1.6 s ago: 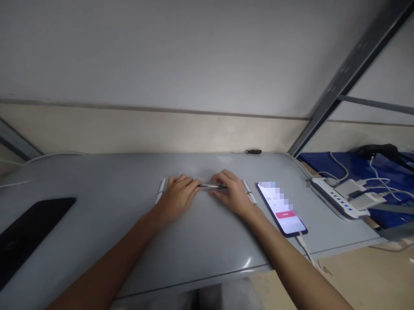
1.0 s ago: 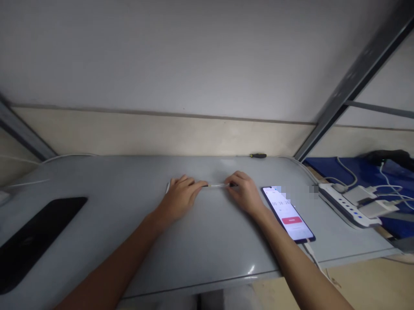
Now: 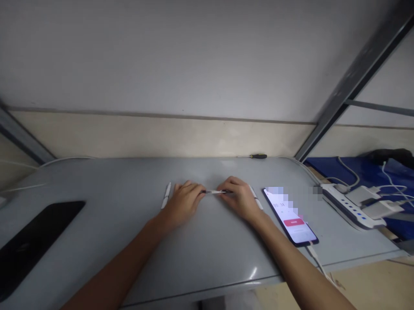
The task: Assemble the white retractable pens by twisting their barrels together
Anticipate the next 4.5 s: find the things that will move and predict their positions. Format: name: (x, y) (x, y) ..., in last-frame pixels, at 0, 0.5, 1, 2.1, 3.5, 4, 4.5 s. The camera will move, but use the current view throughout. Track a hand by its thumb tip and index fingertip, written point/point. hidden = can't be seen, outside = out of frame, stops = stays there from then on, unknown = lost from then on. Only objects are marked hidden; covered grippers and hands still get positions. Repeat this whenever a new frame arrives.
dark grey retractable pen: (214, 192) (213, 193) (211, 192) (213, 190) (239, 186) (242, 186) (244, 187)
left hand: (204, 194)/(205, 197) (205, 194)/(206, 198) (202, 193)/(207, 194) (203, 192)/(205, 195) (200, 189)/(201, 188) (183, 181)/(183, 178) (176, 183)/(173, 179)
right hand: (221, 194)/(216, 193) (218, 193)/(216, 194) (218, 191)/(220, 197) (217, 193)/(219, 195) (238, 171)/(235, 165) (241, 171)/(239, 162) (242, 170)/(242, 160)

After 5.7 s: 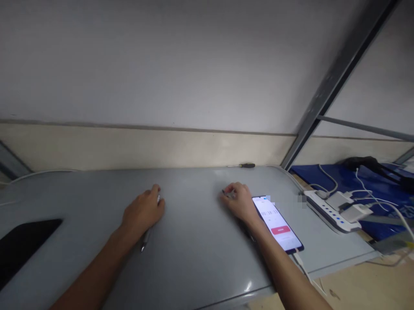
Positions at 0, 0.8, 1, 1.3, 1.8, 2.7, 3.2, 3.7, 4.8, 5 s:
white retractable pen: (150, 224) (154, 220) (169, 202) (198, 209) (199, 200) (201, 196) (201, 198) (202, 198) (200, 202) (201, 205)
left hand: (160, 198)/(159, 193) (163, 199)/(164, 192) (175, 198)/(175, 193) (201, 210)/(203, 205) (194, 202)/(196, 201) (188, 198)/(187, 205) (191, 202)/(192, 203) (192, 203)/(194, 204) (192, 205)/(195, 209) (192, 207)/(196, 210)
right hand: (224, 196)/(226, 194) (232, 202)/(227, 194) (227, 200)/(223, 190) (201, 208)/(198, 206) (212, 195)/(216, 210) (211, 198)/(209, 193) (211, 198)/(209, 204) (209, 199)/(207, 199) (206, 207)/(202, 202) (211, 206)/(205, 205)

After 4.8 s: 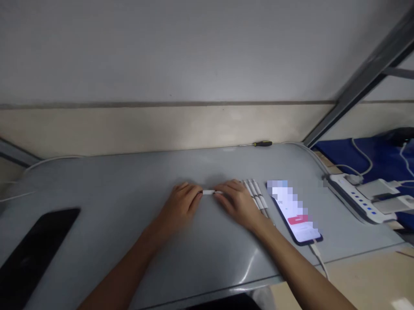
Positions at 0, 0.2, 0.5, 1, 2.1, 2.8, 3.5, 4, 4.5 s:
white retractable pen: (209, 192) (210, 194) (214, 190) (220, 185) (207, 191) stops
left hand: (201, 195)/(204, 197) (202, 196)/(205, 197) (198, 196)/(208, 190) (192, 190)/(201, 187) (197, 194)/(201, 193) (197, 194)/(199, 193) (197, 194)/(199, 194) stops
right hand: (217, 197)/(212, 190) (221, 195)/(215, 194) (230, 191)/(221, 189) (233, 186)/(225, 185) (220, 196)/(218, 190) (223, 191)/(222, 197) (222, 194)/(222, 189) (222, 192)/(221, 193) (218, 201)/(216, 189)

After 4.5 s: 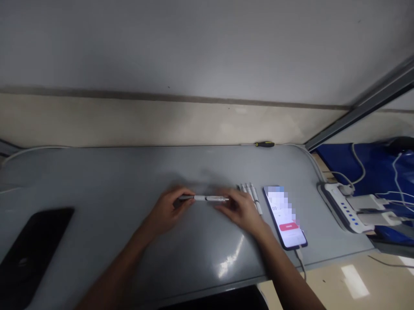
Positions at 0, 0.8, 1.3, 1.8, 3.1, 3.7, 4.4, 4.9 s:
white retractable pen: (203, 198) (232, 201) (250, 204) (249, 204) (233, 191) hidden hidden hidden
bunch of white pens: (252, 197) hidden hidden hidden hidden (239, 191) (204, 211) (198, 208)
left hand: (194, 199)/(195, 199) (198, 205)/(201, 201) (197, 200)/(199, 200) (198, 198)/(199, 202) (199, 197)/(199, 202) (199, 197)/(199, 202) (194, 192)/(195, 197) (200, 209)/(196, 184)
right hand: (216, 208)/(215, 194) (239, 183)/(233, 187) (251, 176)/(246, 173) (250, 177)/(246, 175) (232, 192)/(233, 180) (234, 200)/(228, 184) (194, 186)/(197, 172) (192, 185)/(193, 176)

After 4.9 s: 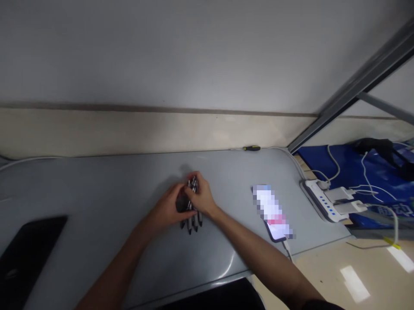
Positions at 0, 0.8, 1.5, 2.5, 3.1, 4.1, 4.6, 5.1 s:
bunch of white pens: (191, 208) (189, 208) (188, 207) (188, 201) (188, 203) (178, 199) (177, 200) (176, 187)
white retractable pen: hidden hidden hidden (201, 208) (201, 212) (208, 199) (213, 192) (213, 202)
left hand: (194, 211)/(189, 187) (194, 208)/(190, 187) (189, 206)/(193, 187) (189, 200)/(191, 189) (187, 201)/(193, 193) (178, 200)/(187, 192) (182, 196)/(185, 188) (199, 204)/(200, 204)
right hand: (186, 188)/(187, 179) (185, 190)/(182, 179) (190, 180)/(196, 165) (197, 184)/(196, 175) (198, 200)/(190, 183) (217, 196)/(213, 195) (221, 195)/(215, 194) (218, 198)/(215, 201)

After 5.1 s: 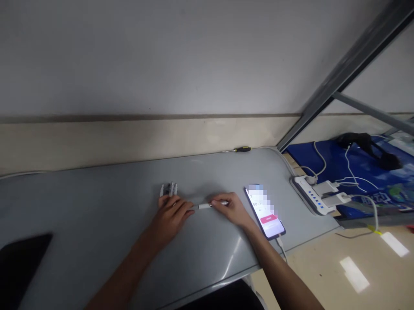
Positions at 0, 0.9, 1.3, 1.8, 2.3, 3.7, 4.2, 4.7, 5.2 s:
white retractable pen: (205, 206) (193, 202) (194, 203) (194, 202) (194, 203) (223, 185) (205, 192) (198, 199) (195, 205)
left hand: (191, 209)/(192, 209) (182, 205)/(185, 210) (184, 205)/(187, 207) (184, 206)/(189, 204) (183, 206)/(189, 204) (178, 202)/(186, 196) (177, 202)/(186, 197) (180, 205)/(189, 200) (186, 209)/(191, 208)
right hand: (210, 201)/(208, 205) (208, 205)/(204, 198) (209, 202)/(207, 202) (209, 202)/(207, 196) (208, 202)/(207, 196) (222, 188)/(223, 187) (218, 193)/(216, 191) (212, 200)/(209, 197) (209, 202)/(206, 202)

